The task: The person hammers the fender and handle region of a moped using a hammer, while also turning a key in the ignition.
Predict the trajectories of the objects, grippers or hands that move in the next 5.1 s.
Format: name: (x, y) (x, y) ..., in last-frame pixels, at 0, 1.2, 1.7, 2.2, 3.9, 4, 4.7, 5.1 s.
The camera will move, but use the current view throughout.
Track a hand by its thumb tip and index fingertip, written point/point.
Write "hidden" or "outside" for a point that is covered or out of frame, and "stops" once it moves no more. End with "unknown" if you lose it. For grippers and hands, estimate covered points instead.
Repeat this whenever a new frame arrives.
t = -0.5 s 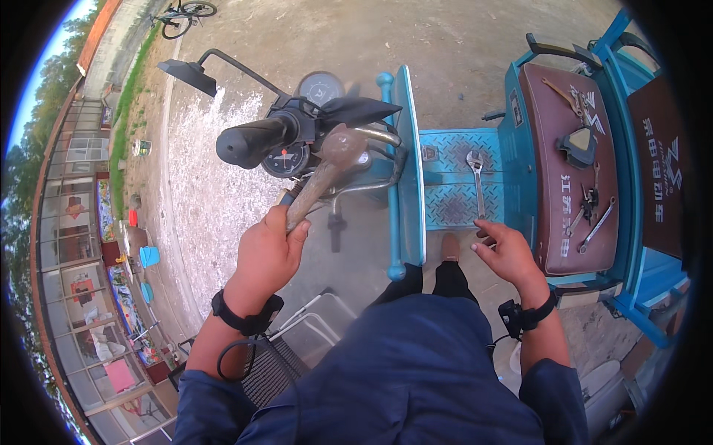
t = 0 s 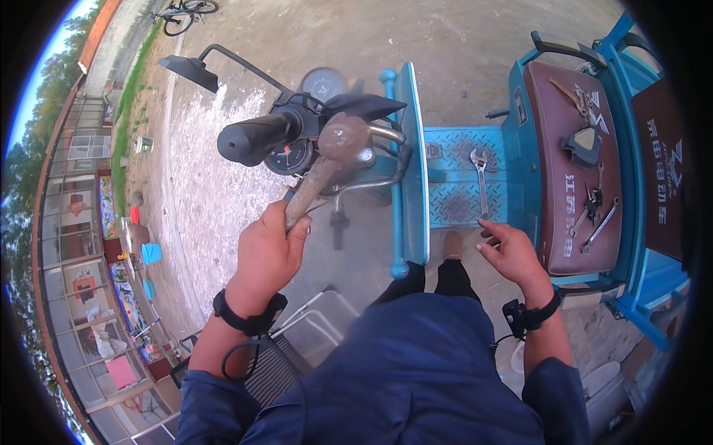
wooden-handled hammer: (319, 175) (325, 190) (321, 185) (329, 291) (339, 297) stops
small metal ignition key: hidden hidden hidden (372, 151) (387, 148) stops
left hand: (307, 223)/(288, 211) (307, 226)/(291, 220) (306, 223)/(289, 221) (336, 316)/(328, 320) (345, 320)/(342, 325) stops
right hand: (481, 248)/(482, 224) (475, 249)/(474, 224) (470, 240)/(468, 215) (386, 169)/(379, 142) (393, 159)/(390, 132) (392, 159)/(387, 133) (396, 157)/(388, 138) (396, 157)/(392, 138)

